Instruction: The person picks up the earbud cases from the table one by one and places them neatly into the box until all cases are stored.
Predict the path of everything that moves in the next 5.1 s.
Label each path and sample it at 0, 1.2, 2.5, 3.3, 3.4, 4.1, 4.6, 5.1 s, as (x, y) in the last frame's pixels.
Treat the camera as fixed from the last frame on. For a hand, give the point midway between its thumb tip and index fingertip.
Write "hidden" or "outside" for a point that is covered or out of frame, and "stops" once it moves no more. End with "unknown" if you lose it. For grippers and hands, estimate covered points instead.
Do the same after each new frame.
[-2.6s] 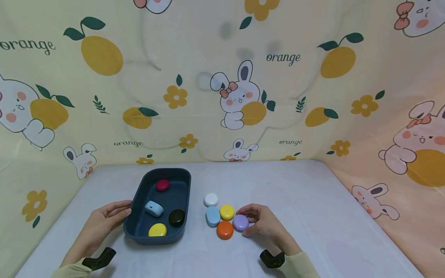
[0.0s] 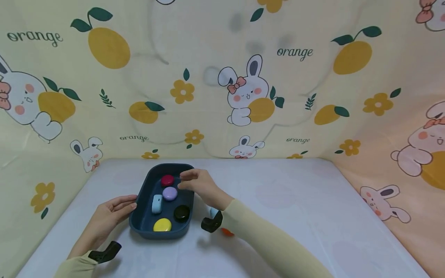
orange earbud case: (227, 230) (227, 230) (229, 228) (214, 206) (209, 202) (171, 201) (168, 206) (164, 205)
right hand: (183, 180) (235, 214) (230, 226) (217, 206) (211, 201) (173, 199) (169, 206) (166, 204)

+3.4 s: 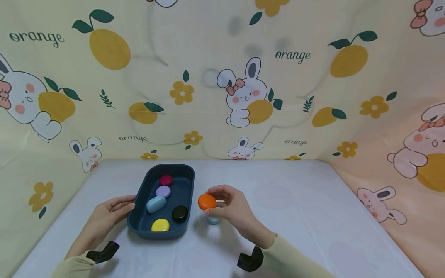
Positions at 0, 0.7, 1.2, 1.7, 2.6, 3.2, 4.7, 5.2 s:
orange earbud case: (207, 202) (169, 201) (166, 206) (163, 205) (165, 212) stops
right hand: (209, 201) (171, 199) (168, 206) (165, 204) (170, 192) (222, 182) (232, 206) (232, 206)

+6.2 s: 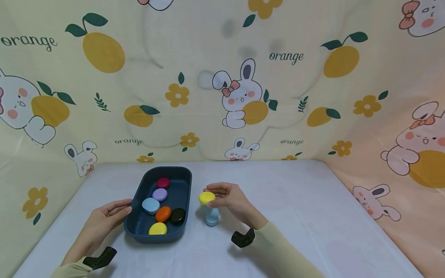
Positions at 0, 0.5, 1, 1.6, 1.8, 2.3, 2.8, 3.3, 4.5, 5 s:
yellow earbud case: (207, 198) (184, 195) (161, 207) (142, 227) stops
right hand: (211, 195) (187, 193) (163, 205) (162, 197) (180, 184) (213, 195) (216, 205) (214, 209) stops

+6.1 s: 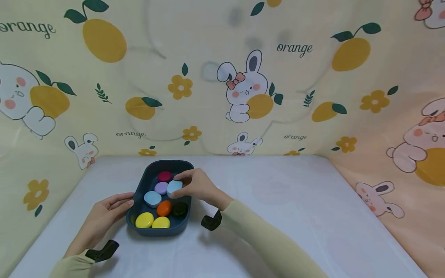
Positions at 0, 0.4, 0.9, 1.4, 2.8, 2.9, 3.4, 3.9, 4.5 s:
white earbud case: (213, 193) (213, 193) (213, 193) (213, 193) (214, 193) (214, 193) (211, 188) (193, 182) (174, 181)
right hand: (176, 188) (171, 192) (186, 174) (213, 176) (215, 193) (216, 192) (213, 187) (196, 181) (175, 181)

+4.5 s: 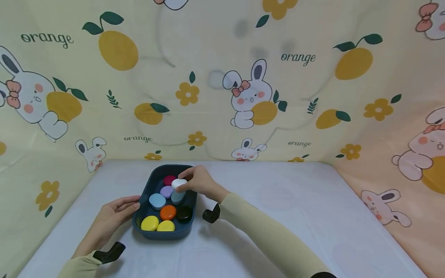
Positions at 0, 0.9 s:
right hand: (181, 184) (197, 170)

